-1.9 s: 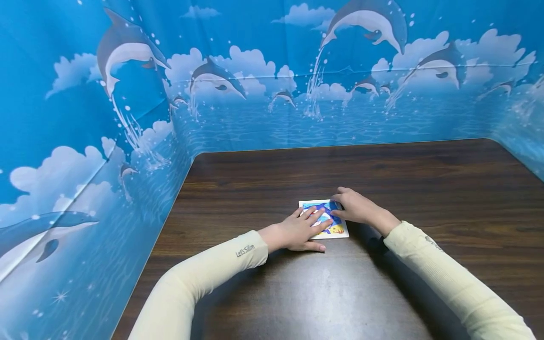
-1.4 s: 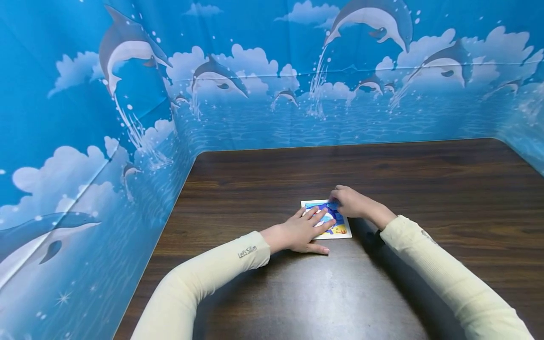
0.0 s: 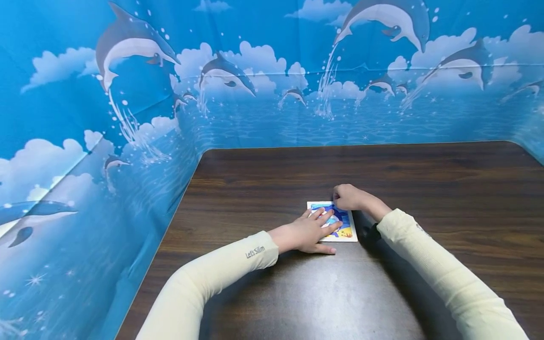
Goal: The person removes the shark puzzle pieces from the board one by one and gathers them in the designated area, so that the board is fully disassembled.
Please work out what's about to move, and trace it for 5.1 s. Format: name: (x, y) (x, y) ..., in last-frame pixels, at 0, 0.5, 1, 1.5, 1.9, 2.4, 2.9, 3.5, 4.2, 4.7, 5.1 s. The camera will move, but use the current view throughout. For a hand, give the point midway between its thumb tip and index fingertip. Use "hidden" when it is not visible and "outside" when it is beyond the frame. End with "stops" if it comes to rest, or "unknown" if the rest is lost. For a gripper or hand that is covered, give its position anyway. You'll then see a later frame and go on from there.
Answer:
light and dark blue corner puzzle piece: (341, 207) (349, 207) (401, 214) (399, 216) stops
right hand: (330, 203) (344, 205) (394, 211) (392, 213) (392, 213) (381, 202) (329, 201) (325, 209) stops

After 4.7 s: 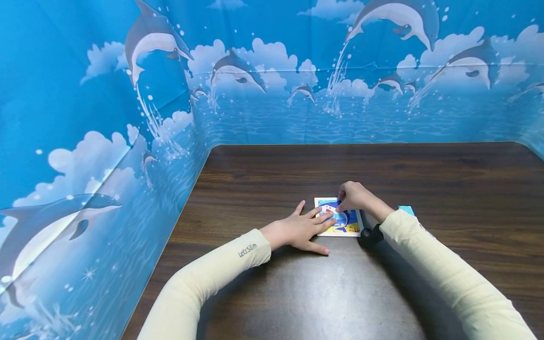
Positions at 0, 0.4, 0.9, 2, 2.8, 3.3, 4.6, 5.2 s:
dark blue edge puzzle piece: (336, 204) (336, 204) (336, 203) (363, 195) (383, 212) (385, 212) hidden (382, 214)
right hand: (331, 206) (332, 206) (331, 206) (360, 195) (379, 210) (380, 210) (337, 214) (336, 212)

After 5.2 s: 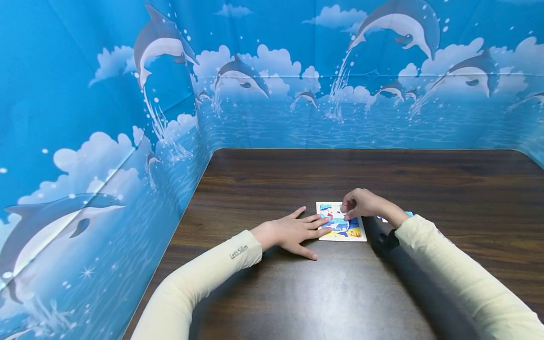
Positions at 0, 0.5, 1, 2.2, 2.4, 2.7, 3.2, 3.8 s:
right hand: (338, 216) (320, 207) stops

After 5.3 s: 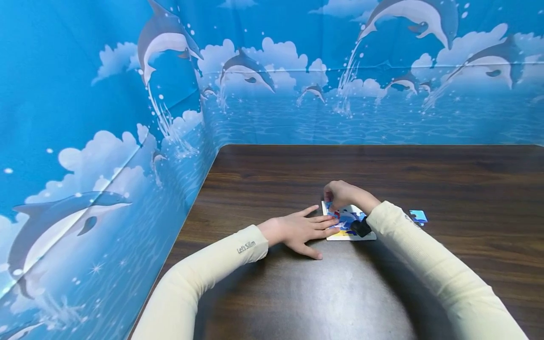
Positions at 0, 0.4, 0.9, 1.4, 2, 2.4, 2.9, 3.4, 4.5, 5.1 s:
blue and white corner puzzle piece: (330, 206) (330, 206) (331, 205) (340, 197) (377, 200) (379, 212) (377, 214) (376, 214) (376, 217) hidden
right hand: (323, 208) (323, 208) (324, 206) (334, 197) (371, 196) (371, 208) (369, 208) (369, 209) (364, 210) (358, 220)

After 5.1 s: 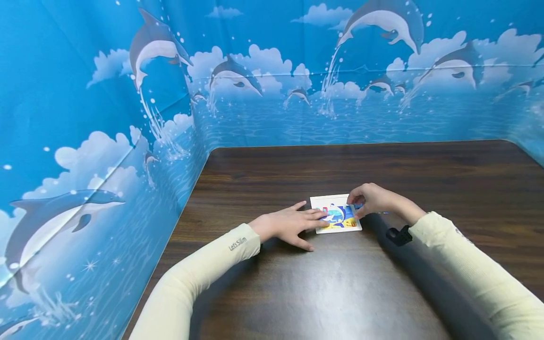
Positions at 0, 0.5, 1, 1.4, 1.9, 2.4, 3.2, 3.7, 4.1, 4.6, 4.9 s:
left hand: (316, 236) (316, 236) (317, 238) (323, 240) (327, 243) unknown

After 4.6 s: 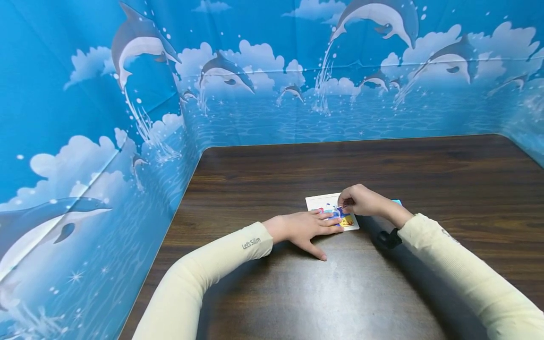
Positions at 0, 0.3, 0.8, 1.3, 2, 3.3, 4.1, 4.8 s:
blue and purple edge puzzle piece: (345, 209) (346, 209) (346, 210) (346, 209) (354, 197) (402, 223) (402, 223) hidden
right hand: (336, 210) (340, 212) (339, 213) (337, 213) (351, 200) (399, 219) (378, 213) (334, 219)

